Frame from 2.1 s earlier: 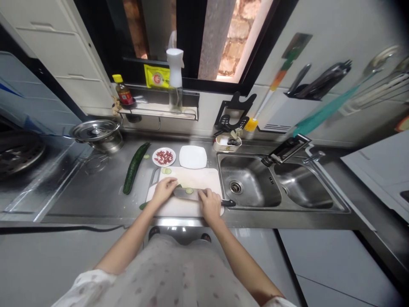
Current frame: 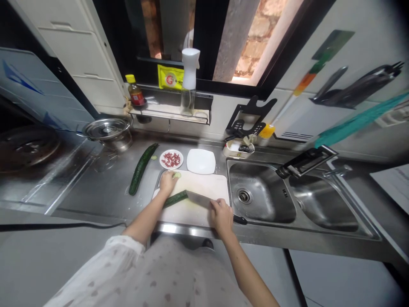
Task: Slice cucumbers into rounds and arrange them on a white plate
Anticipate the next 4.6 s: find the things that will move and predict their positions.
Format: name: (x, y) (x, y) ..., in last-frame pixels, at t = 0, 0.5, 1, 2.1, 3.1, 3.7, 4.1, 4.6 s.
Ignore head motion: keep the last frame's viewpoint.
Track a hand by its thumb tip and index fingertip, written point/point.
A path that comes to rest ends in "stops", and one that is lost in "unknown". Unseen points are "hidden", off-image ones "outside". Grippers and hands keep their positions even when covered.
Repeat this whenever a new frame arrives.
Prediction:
kitchen knife with black handle: (211, 205) (209, 202) (206, 201) (192, 197) (195, 205) (191, 195) (194, 203) (190, 196)
left hand: (177, 176)/(176, 174) (175, 183)/(174, 179) (178, 190)/(178, 188) (184, 197)/(187, 193) stops
right hand: (215, 209)/(210, 202) (213, 206)/(210, 204) (209, 205)/(206, 204) (195, 204)/(194, 203) (200, 213)/(197, 210) (195, 202)/(192, 197) (199, 211)/(196, 207) (195, 203)/(192, 199)

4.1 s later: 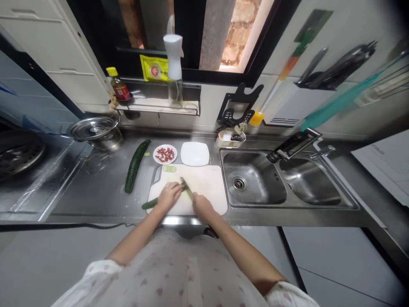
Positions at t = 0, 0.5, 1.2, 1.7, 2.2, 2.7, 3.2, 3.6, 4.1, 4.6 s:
right hand: (196, 201)/(193, 197) (192, 193)/(188, 190) (193, 198)/(190, 194) (194, 198)/(190, 195) (192, 196)/(188, 193) (196, 204)/(192, 201) (192, 197)/(188, 193) (196, 203)/(192, 200) (192, 197)/(189, 194) (194, 199)/(190, 197)

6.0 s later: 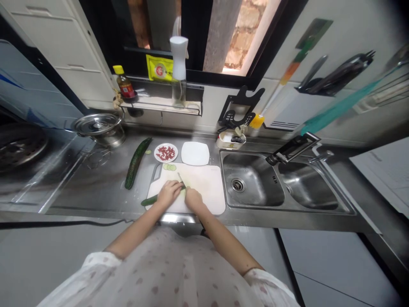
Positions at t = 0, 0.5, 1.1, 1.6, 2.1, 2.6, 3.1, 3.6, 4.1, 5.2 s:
kitchen knife with black handle: (186, 188) (190, 194) (185, 185) (190, 195) (196, 199) (204, 195) (204, 196) (204, 196) (207, 196) (208, 195)
round cucumber slice: hidden hidden hidden (185, 185) (187, 186) (190, 186) (191, 187) (191, 190) (179, 174) (177, 168)
left hand: (181, 188)/(184, 185) (180, 188)/(184, 185) (180, 188)/(184, 185) (180, 188)/(184, 185) (180, 187)/(183, 185) (179, 186)/(181, 183) (189, 182)/(189, 180) (189, 188)/(190, 187) (176, 175)/(176, 173) (174, 169)/(176, 169)
right hand: (189, 194)/(187, 191) (194, 202)/(191, 199) (188, 192)/(186, 189) (195, 202)/(191, 200) (201, 205)/(198, 204) (205, 196)/(202, 193) (204, 196)/(201, 189) (205, 198)/(201, 191) (210, 199)/(204, 192) (211, 199)/(206, 192)

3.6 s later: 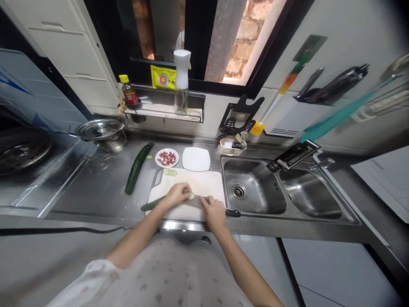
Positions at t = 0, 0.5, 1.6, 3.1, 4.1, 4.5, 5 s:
kitchen knife with black handle: (204, 203) (208, 203) (209, 202) (192, 193) (188, 193) (186, 189) (191, 198)
round cucumber slice: (191, 196) (179, 180) (178, 173) stops
left hand: (190, 194)/(190, 193) (176, 181)/(177, 179) (175, 175)/(177, 174) (181, 192)/(183, 190) stops
right hand: (205, 205)/(201, 198) (210, 206)/(205, 198) (211, 206)/(207, 199) (196, 198)/(195, 198) (192, 199)/(190, 198) (190, 195)/(188, 193) (194, 204)/(192, 203)

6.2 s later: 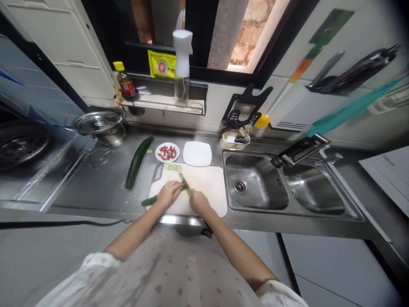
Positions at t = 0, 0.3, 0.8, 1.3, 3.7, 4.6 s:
right hand: (194, 196)/(191, 194) (192, 192)/(188, 189) (195, 199)/(192, 197) (192, 195)/(189, 192) (192, 199)/(189, 196) (196, 206)/(192, 204)

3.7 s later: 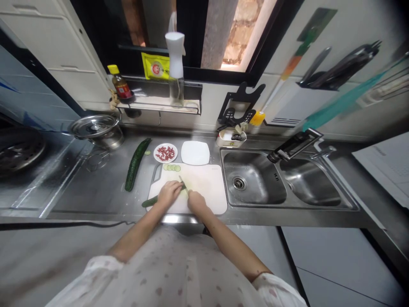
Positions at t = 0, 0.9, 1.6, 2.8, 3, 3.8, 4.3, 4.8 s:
kitchen knife with black handle: (188, 190) (191, 197) (186, 188) (190, 193) (195, 198) (206, 191) (209, 195) (210, 195)
round cucumber slice: hidden hidden hidden (184, 185) (185, 185) (190, 185) (187, 181) (180, 170)
left hand: (181, 187)/(184, 185) (181, 187)/(184, 185) (181, 188)/(184, 186) (181, 188)/(183, 185) (180, 187)/(183, 184) (191, 185)/(190, 182) (184, 179)/(184, 179) (178, 170)/(178, 169)
right hand: (191, 198)/(189, 195) (196, 205)/(192, 203) (190, 195)/(187, 193) (195, 201)/(191, 199) (199, 204)/(196, 202) (207, 192)/(203, 185) (211, 198)/(206, 190) (212, 199)/(208, 192)

